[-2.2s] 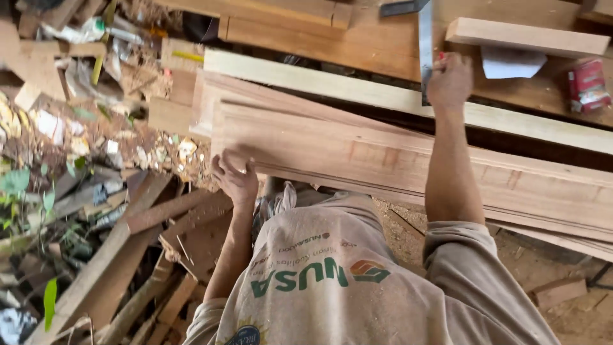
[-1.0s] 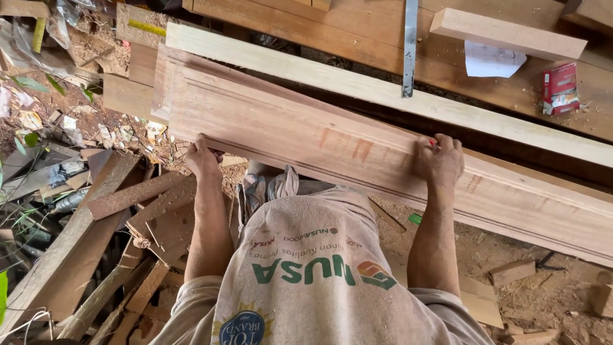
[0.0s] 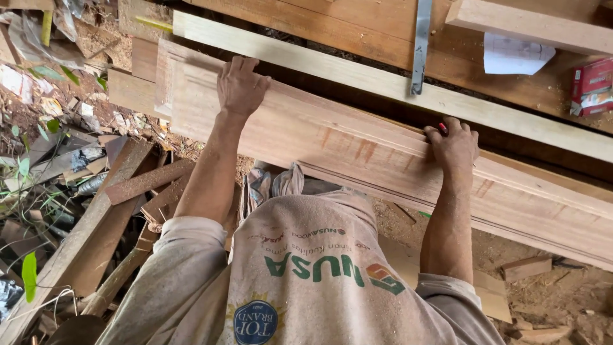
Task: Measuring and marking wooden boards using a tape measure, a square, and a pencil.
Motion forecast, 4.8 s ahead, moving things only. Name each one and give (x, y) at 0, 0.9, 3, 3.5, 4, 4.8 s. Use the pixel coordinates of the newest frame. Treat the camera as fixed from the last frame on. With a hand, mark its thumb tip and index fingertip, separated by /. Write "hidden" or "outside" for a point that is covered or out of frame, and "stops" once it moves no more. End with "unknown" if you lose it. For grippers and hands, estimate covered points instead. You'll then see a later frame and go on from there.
long pinkish wooden panel board: (393, 165) (379, 163) (350, 146) stops
yellow measuring tape strip: (153, 24) (153, 24) (99, 103) (121, 113) (106, 110) (345, 121)
red-tipped pencil: (443, 128) (435, 123) (127, 120) (132, 133) (119, 138) (393, 149)
left hand: (268, 79)/(258, 66) (165, 28)/(132, 24) unknown
right hand: (427, 127)/(443, 121) (422, 117)/(437, 112) (122, 121)/(126, 107) (133, 131)/(134, 124) (127, 130)/(115, 115) (385, 151)/(388, 148)

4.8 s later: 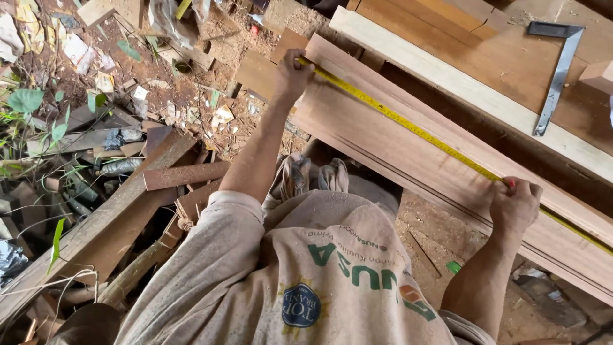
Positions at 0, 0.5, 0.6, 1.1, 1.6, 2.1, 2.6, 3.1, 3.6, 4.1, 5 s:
yellow measuring tape strip: (450, 151) (452, 149) (452, 149) (457, 152) (473, 160) (487, 167) (485, 168) (484, 165) (473, 157) stops
red-tipped pencil: (511, 184) (494, 171) (494, 171) (493, 170) (491, 166) (514, 181) (517, 185) (514, 183) (510, 178) stops
left hand: (311, 67)/(306, 54) (308, 63)/(305, 55) (308, 61)/(302, 51) (326, 74)/(329, 71) (329, 70)/(329, 70) (377, 93)/(370, 94) (393, 107)/(386, 103) (392, 105)/(384, 101) (404, 110)/(396, 107) stops
right hand: (501, 184)/(503, 182) (483, 170)/(487, 169) (483, 170)/(486, 169) (481, 167)/(485, 169) (488, 167)/(487, 166) (509, 183)/(516, 179) (508, 183)/(513, 180) (505, 180)/(510, 176) (502, 177)/(504, 174) stops

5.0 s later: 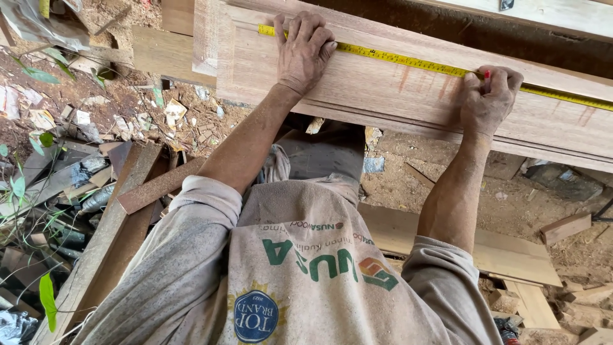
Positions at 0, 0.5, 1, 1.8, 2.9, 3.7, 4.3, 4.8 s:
yellow measuring tape strip: (436, 67) (437, 68) (434, 68) (434, 68) (435, 55) (433, 51) (463, 55) (517, 56)
red-tipped pencil: (487, 76) (487, 75) (474, 86) (379, 82) (377, 81) (375, 82) (392, 90) (423, 112)
left hand: (337, 40)/(329, 40) (337, 41)/(329, 40) (337, 40)/(329, 41) (336, 40)/(328, 42) (333, 35)/(328, 36) (332, 36)/(329, 35) (343, 35)/(332, 32) (322, 12)/(320, 6)
right hand: (475, 79)/(477, 77) (476, 79)/(478, 76) (495, 70)/(470, 60) (365, 69)/(368, 69) (364, 69)/(366, 71) (364, 70)/(365, 68) (371, 69)/(375, 65) (397, 99)/(385, 105)

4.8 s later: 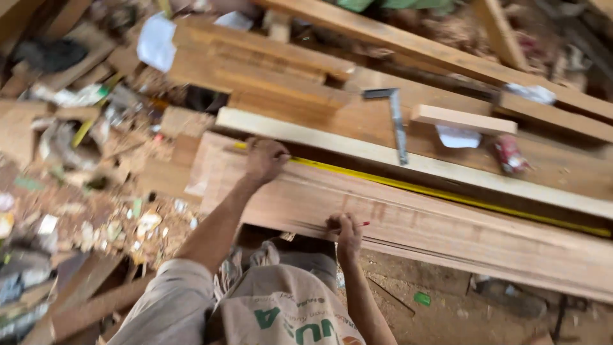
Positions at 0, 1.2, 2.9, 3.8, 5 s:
long pinkish wooden panel board: (397, 220) (434, 221) (363, 198) (356, 193) hidden
yellow measuring tape strip: (417, 190) (411, 119) stops
red-tipped pencil: (360, 224) (467, 265) hidden hidden hidden
left hand: (288, 155)/(287, 152) (238, 167)/(210, 156) (256, 165)/(233, 153) (249, 162)/(228, 150) outside
right hand: (340, 214)/(332, 218) (455, 247)/(454, 270) outside (417, 3)/outside (365, 7)/(369, 14)

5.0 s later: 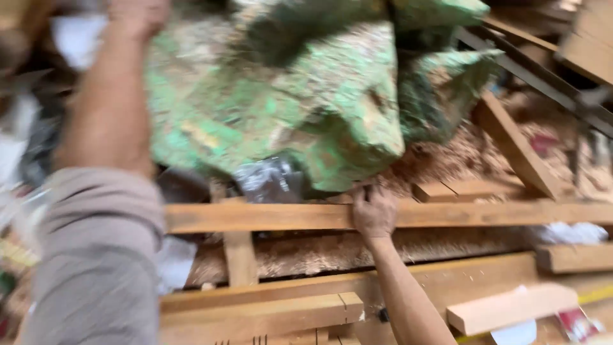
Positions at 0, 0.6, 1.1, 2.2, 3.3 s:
long thin wooden stick: hidden (190, 7) (207, 48) outside outside
left hand: (167, 14)/(155, 6) (157, 5)/outside (123, 66)/(124, 57) outside outside
right hand: (360, 188)/(366, 191) (360, 185)/(364, 194) (359, 185)/(362, 193) outside outside

